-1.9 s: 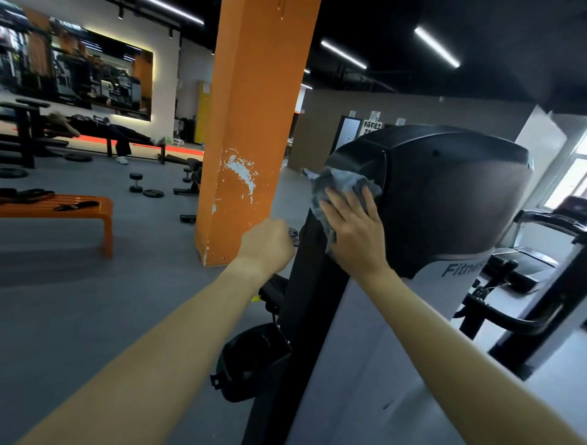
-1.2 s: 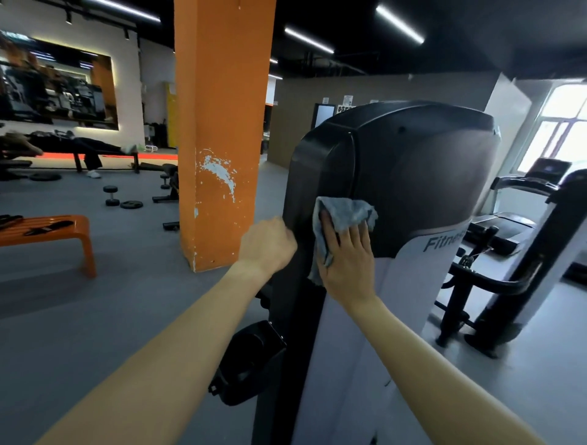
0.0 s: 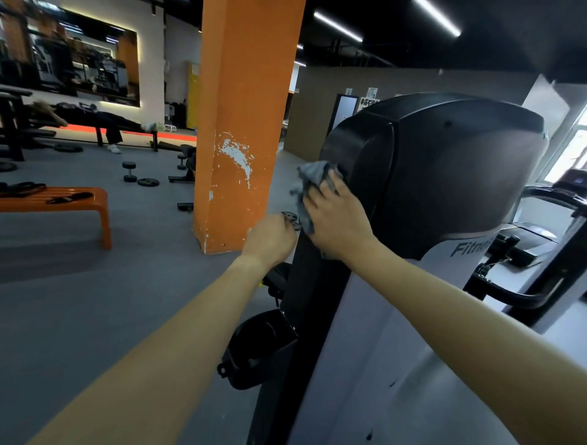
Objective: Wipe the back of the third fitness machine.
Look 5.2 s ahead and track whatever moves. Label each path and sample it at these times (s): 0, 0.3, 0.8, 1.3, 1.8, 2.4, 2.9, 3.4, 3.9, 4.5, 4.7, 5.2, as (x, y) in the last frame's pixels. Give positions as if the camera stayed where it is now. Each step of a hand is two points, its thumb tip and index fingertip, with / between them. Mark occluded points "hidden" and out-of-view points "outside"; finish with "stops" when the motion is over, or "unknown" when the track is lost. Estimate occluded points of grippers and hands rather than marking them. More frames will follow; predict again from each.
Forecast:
gray-blue cleaning cloth: (316, 188) (295, 224) (334, 227) (347, 227) (335, 233) (279, 274) (302, 252) (323, 281) (336, 300) (314, 304) (321, 297) (334, 262)
left hand: (284, 224)/(282, 239) (282, 224)/(279, 243) (290, 230)/(287, 246) (299, 244)/(298, 256) (298, 256)/(297, 263) (263, 299)/(263, 306) (257, 307)/(258, 309) (288, 301)/(290, 298) (319, 291)/(319, 285) (326, 272)/(312, 290) (317, 264)/(336, 280) (328, 251)/(318, 253)
right hand: (307, 215)/(311, 187) (289, 266)/(291, 238) (329, 257)/(324, 223) (333, 253)/(338, 218) (323, 259)/(325, 229) (278, 297)/(279, 270) (305, 284)/(298, 253) (322, 316)/(316, 278) (345, 283)/(327, 282) (325, 279)/(320, 281) (324, 274)/(319, 271) (352, 250)/(359, 253)

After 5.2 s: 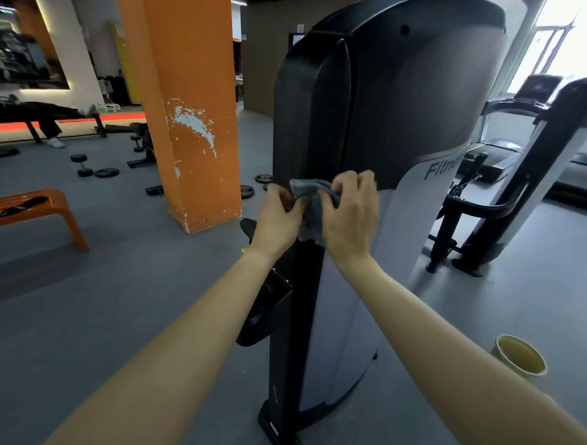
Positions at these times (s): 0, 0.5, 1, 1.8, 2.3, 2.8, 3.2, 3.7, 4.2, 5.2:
gray-blue cleaning cloth: (312, 206) (309, 194) (313, 225) (306, 289) (298, 322) (294, 347) (293, 340) (293, 342) (295, 336) (282, 343)
left hand: (303, 198)/(294, 201) (290, 166)/(292, 183) (292, 205)/(300, 216) (304, 294)/(302, 301) (287, 332)/(293, 337) (288, 347)/(284, 352) (282, 336)/(284, 336) (283, 339)/(284, 340) (288, 334)/(286, 326) (284, 356)/(276, 334)
right hand: (327, 190)/(335, 192) (311, 184)/(321, 194) (308, 214)/(326, 240) (309, 290)/(319, 312) (299, 318)/(306, 333) (292, 343)/(302, 349) (290, 338)/(301, 340) (291, 337)/(300, 346) (292, 331)/(298, 341) (282, 348)/(286, 359)

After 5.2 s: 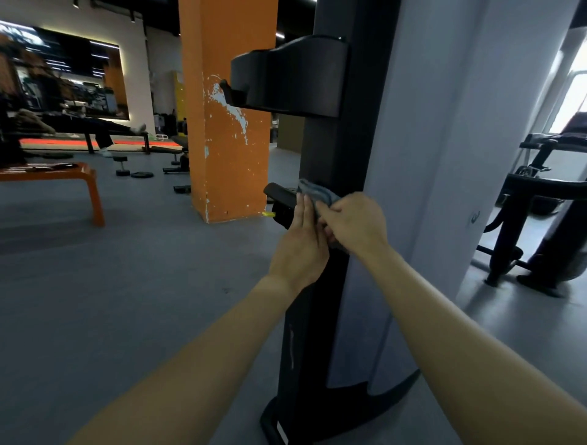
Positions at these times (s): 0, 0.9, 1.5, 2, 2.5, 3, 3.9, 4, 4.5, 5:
gray-blue cleaning cloth: (317, 198) (348, 228) (334, 264) (321, 275) (316, 290) (306, 333) (295, 332) (301, 317) (308, 331) (313, 342)
left hand: (317, 226)/(308, 193) (341, 223)/(331, 221) (329, 261)/(320, 260) (312, 269)/(307, 271) (311, 290)/(306, 294) (293, 337)/(292, 324) (294, 342)/(289, 317) (300, 332)/(291, 302) (306, 347)/(303, 325) (312, 357)/(307, 335)
right hand: (317, 199)/(322, 226) (356, 212)/(356, 232) (348, 252)/(342, 270) (332, 259)/(326, 279) (323, 281)/(322, 300) (315, 332)/(315, 350) (295, 339)/(300, 363) (305, 323)/(305, 344) (320, 333)/(314, 352) (322, 344)/(324, 352)

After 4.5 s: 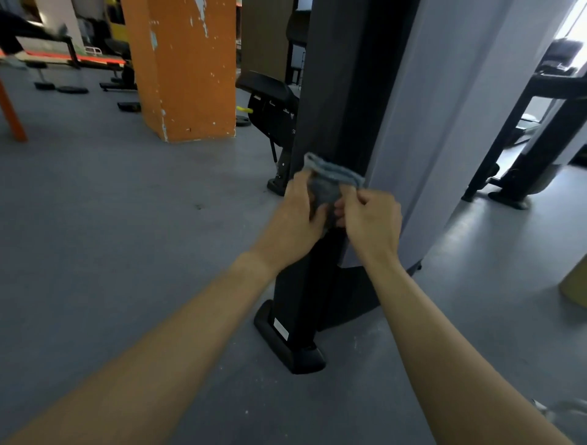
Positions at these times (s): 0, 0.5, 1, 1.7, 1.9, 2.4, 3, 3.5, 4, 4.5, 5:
gray-blue cleaning cloth: (329, 184) (333, 200) (315, 246) (320, 177) (310, 200) (320, 209) (334, 200) (334, 240) (316, 290) (311, 310) (302, 343)
left hand: (326, 204)/(320, 179) (331, 220)/(324, 195) (317, 260)/(313, 245) (322, 189)/(316, 173) (314, 211)/(308, 193) (320, 214)/(312, 214) (339, 209)/(322, 222) (332, 242)/(311, 267) (312, 292)/(302, 302) (308, 309)/(292, 322) (301, 341)/(293, 342)
right hand: (347, 183)/(336, 209) (348, 198)/(349, 212) (318, 254)/(330, 256) (328, 177)/(335, 193) (317, 205)/(323, 217) (330, 206)/(337, 226) (353, 199)/(352, 221) (344, 234)/(348, 259) (321, 287)/(327, 310) (316, 307)/(320, 325) (308, 342)/(308, 350)

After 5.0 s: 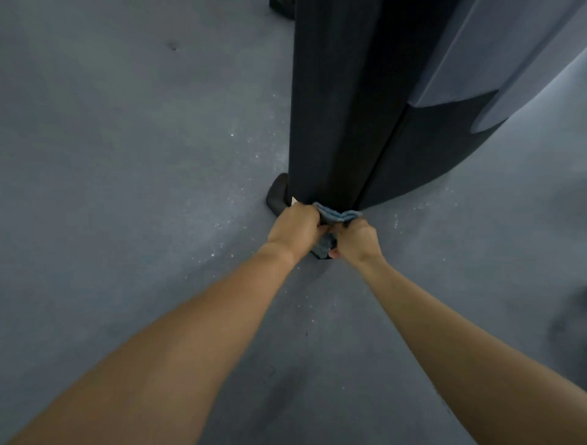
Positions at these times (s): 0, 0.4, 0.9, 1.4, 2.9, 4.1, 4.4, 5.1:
gray-blue cleaning cloth: (330, 226) (332, 226) (303, 205) (323, 231) (348, 237) (353, 240) (339, 248) (495, 260)
left hand: (328, 224)/(318, 225) (323, 226)/(313, 227) (298, 200)/(291, 200) (323, 231)/(307, 243) (296, 232)/(292, 235) (303, 232)/(300, 238) (313, 237)/(310, 242) (474, 222)/(470, 221)
right hand: (338, 225)/(337, 233) (330, 232)/(335, 231) (316, 213)/(314, 225) (336, 234)/(338, 243) (331, 247)/(328, 233) (350, 246)/(361, 231) (326, 263)/(319, 247) (511, 257)/(519, 258)

